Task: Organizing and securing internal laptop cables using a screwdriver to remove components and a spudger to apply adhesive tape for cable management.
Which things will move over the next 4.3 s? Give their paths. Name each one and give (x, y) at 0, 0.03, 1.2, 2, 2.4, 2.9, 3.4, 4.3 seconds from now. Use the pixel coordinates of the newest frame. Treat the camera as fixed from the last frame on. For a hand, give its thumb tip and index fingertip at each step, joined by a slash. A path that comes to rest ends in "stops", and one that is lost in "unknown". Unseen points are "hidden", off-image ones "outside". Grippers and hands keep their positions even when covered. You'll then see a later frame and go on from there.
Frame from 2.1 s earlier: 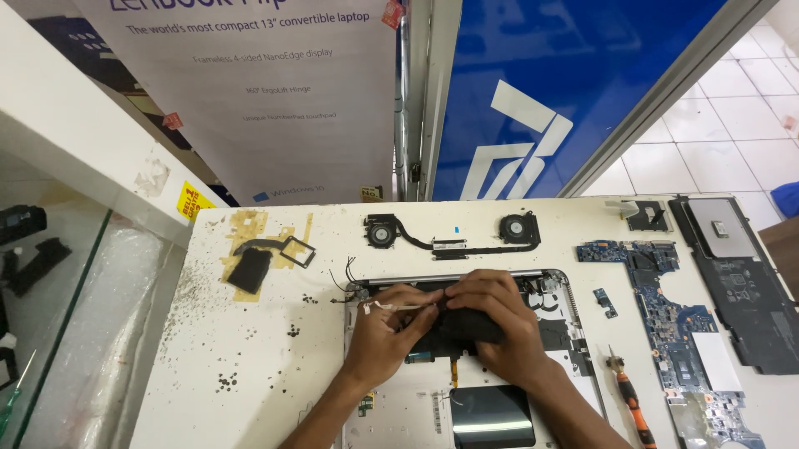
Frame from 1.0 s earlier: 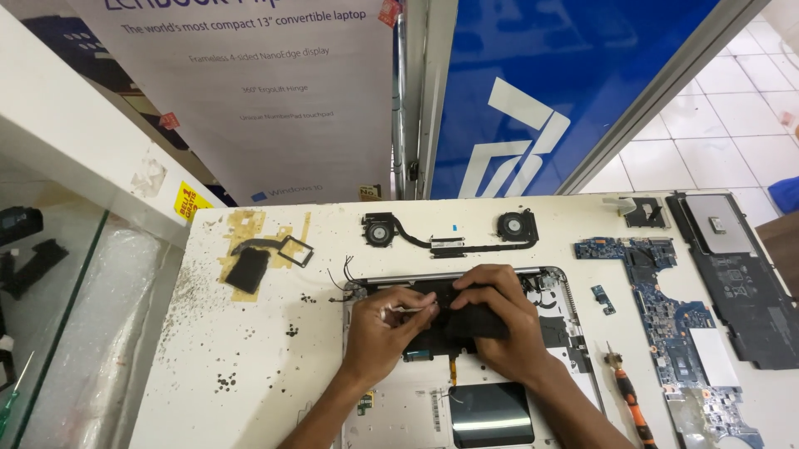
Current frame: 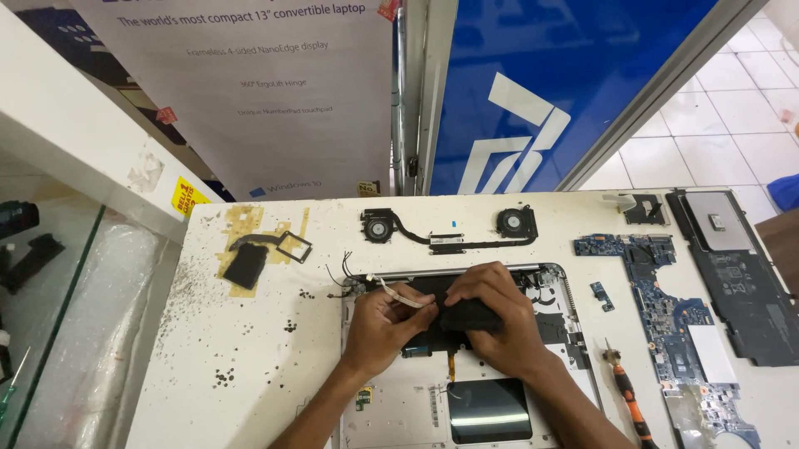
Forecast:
white flat ribbon cable: (401, 297) (401, 297) (404, 281) (405, 291) (400, 284) (408, 289) (406, 291) (405, 297)
black insulating sheet: (472, 314) (473, 315) (471, 301) (462, 310) (455, 310) (470, 286) (474, 285) (465, 294)
right hand: (473, 317)/(451, 302) (475, 317)/(451, 304) (444, 322)/(439, 319) (437, 322)/(434, 312) (432, 324)/(426, 315) (451, 302)/(450, 292) (455, 297)/(454, 286) (438, 312)/(439, 301)

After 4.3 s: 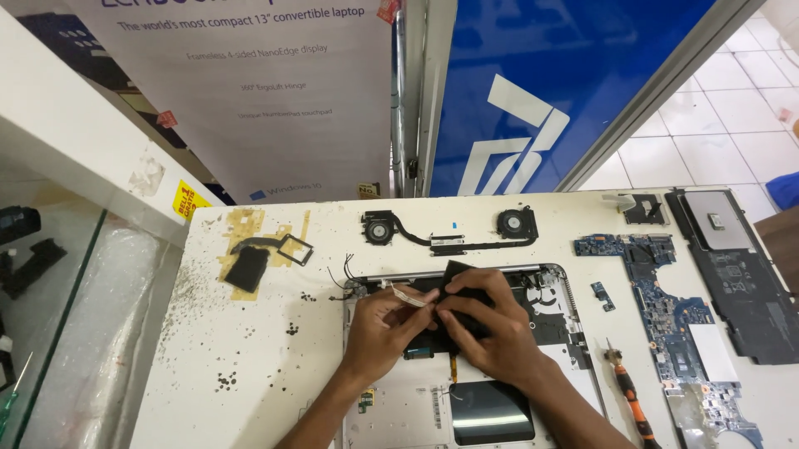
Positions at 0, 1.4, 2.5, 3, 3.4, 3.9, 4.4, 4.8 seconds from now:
white flat ribbon cable: (407, 298) (410, 295) (406, 297) (404, 298) (398, 303) (401, 313) stops
left hand: (435, 309)/(441, 297) (434, 305)/(436, 303) (433, 308)/(438, 302) (432, 306)/(437, 300) (426, 309)/(421, 310) (429, 312)/(416, 318) stops
right hand: (440, 313)/(441, 303) (447, 329)/(448, 315) (439, 317)/(447, 303) (449, 303)/(457, 294) (446, 303)/(453, 294) (439, 322)/(446, 311) (443, 306)/(448, 295) (432, 317)/(439, 309)

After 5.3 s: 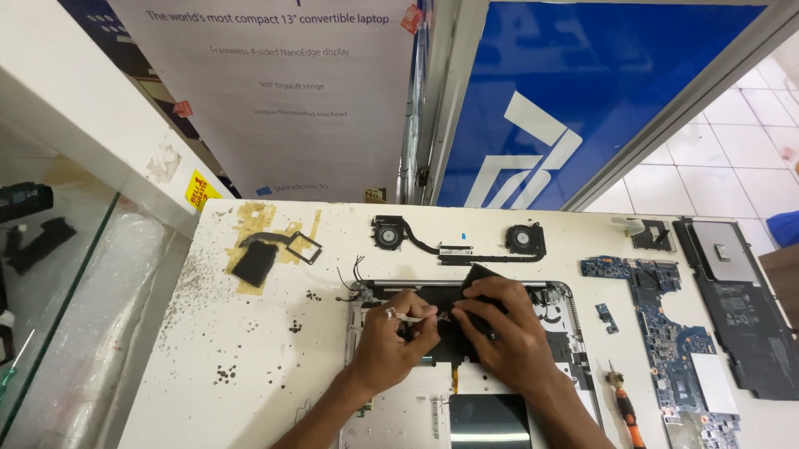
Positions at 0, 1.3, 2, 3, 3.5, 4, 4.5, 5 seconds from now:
black insulating sheet: (484, 297) (487, 300) (489, 297) (472, 314) (486, 301) (480, 306) (470, 310) (495, 296)
left hand: (435, 321)/(420, 327) (436, 320)/(424, 326) (434, 323)/(427, 324) (438, 324)/(425, 329) (437, 323)/(425, 328) (438, 324)/(426, 328) (437, 318)/(428, 325) (443, 315)/(436, 323)
right hand: (454, 315)/(458, 302) (459, 317)/(463, 312) (460, 315)/(466, 304) (444, 335)/(451, 325) (456, 320)/(462, 311) (452, 330)/(458, 317) (452, 333)/(447, 320) (471, 312)/(467, 298)

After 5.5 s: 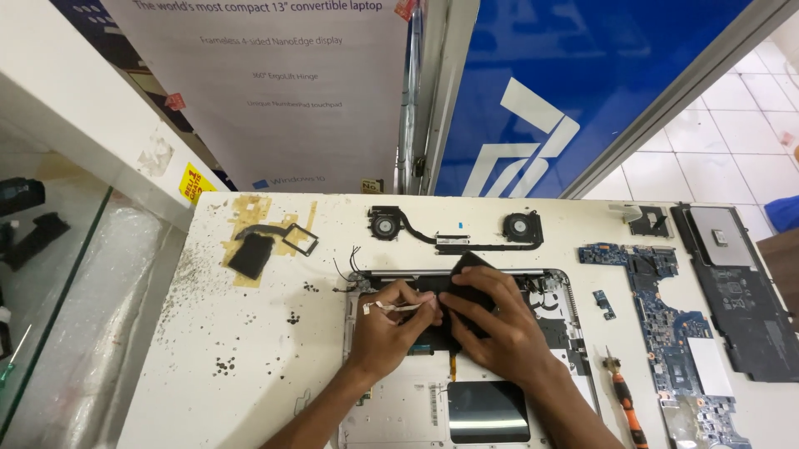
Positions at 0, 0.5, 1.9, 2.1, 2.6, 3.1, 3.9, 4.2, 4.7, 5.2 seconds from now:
white flat ribbon cable: (398, 308) (393, 307) (410, 337) (410, 339) (410, 334) (413, 337) (412, 328) (413, 328) (406, 302) (406, 295)
black insulating sheet: (473, 291) (490, 281) (465, 297) (468, 295) (475, 300) (471, 304) (469, 304) (472, 301) (483, 288) (496, 288)
left hand: (436, 304)/(424, 314) (432, 303)/(417, 314) (444, 313)/(440, 305) (447, 315)/(443, 306) (445, 308)/(446, 303) (445, 311)/(446, 307) (445, 307)/(441, 305) (444, 304)/(442, 301) (443, 308)/(444, 291) (438, 305)/(441, 284)
right hand: (447, 317)/(444, 298) (468, 295)/(467, 286) (456, 301)/(451, 296) (455, 305)/(453, 298) (463, 305)/(458, 300) (459, 306)/(452, 302) (454, 310)/(448, 303) (455, 305)/(449, 301) (466, 293)/(463, 281) (482, 311)/(473, 298)

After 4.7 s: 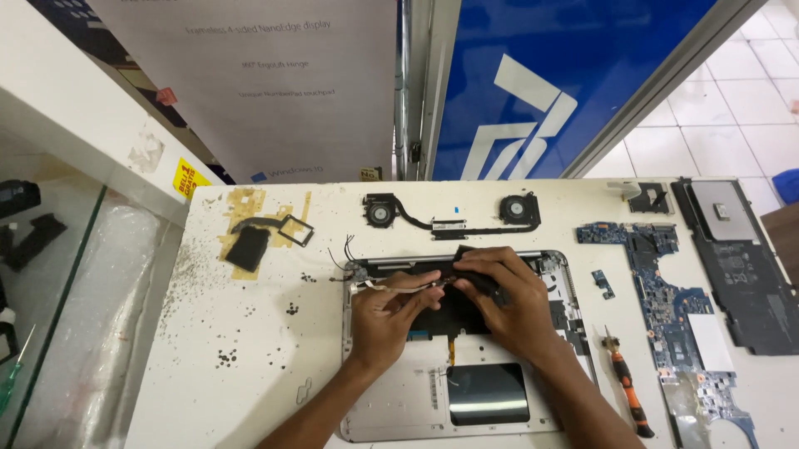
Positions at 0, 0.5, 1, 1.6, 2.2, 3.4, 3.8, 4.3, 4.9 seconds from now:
black insulating sheet: (477, 273) (490, 272) (483, 273) (483, 277) (482, 271) (471, 282) (478, 277) (477, 281) (493, 273)
right hand: (459, 278)/(457, 266) (476, 296)/(466, 283) (467, 298)/(457, 281) (461, 301)/(457, 283) (461, 298)/(457, 281) (452, 307)/(447, 296) (455, 300)/(455, 288) (460, 302)/(453, 298) (471, 293)/(467, 282)

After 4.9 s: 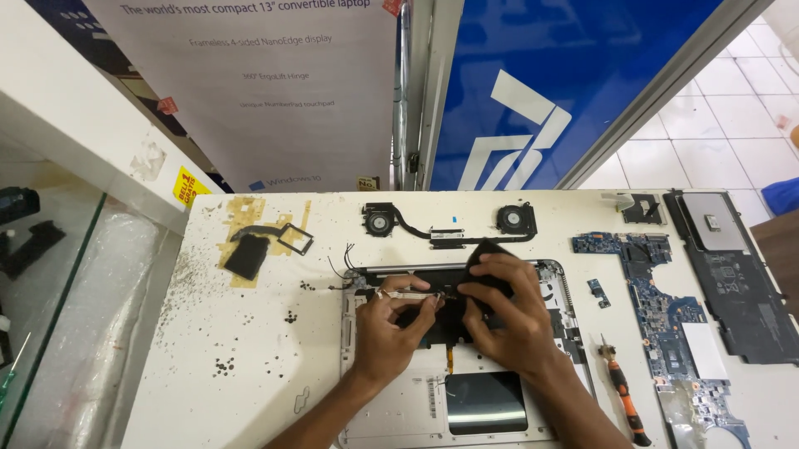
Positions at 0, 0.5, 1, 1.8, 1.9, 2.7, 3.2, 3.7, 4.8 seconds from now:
black insulating sheet: (491, 281) (477, 287) (483, 284) (474, 290) (467, 292) (469, 294) (480, 283) (474, 291) (480, 285)
left hand: (436, 302)/(428, 288) (439, 306)/(435, 298) (438, 305)/(434, 297) (437, 307)/(433, 300) (435, 307)/(433, 300) (436, 307)/(434, 302) (435, 303)/(435, 298) (440, 301)/(445, 292) (439, 307)/(441, 299)
right hand: (469, 300)/(465, 289) (453, 310)/(453, 295) (465, 302)/(460, 291) (456, 311)/(451, 300) (451, 316)/(445, 306) (455, 317)/(448, 310) (466, 302)/(458, 296) (461, 311)/(452, 304) (460, 304)/(459, 296)

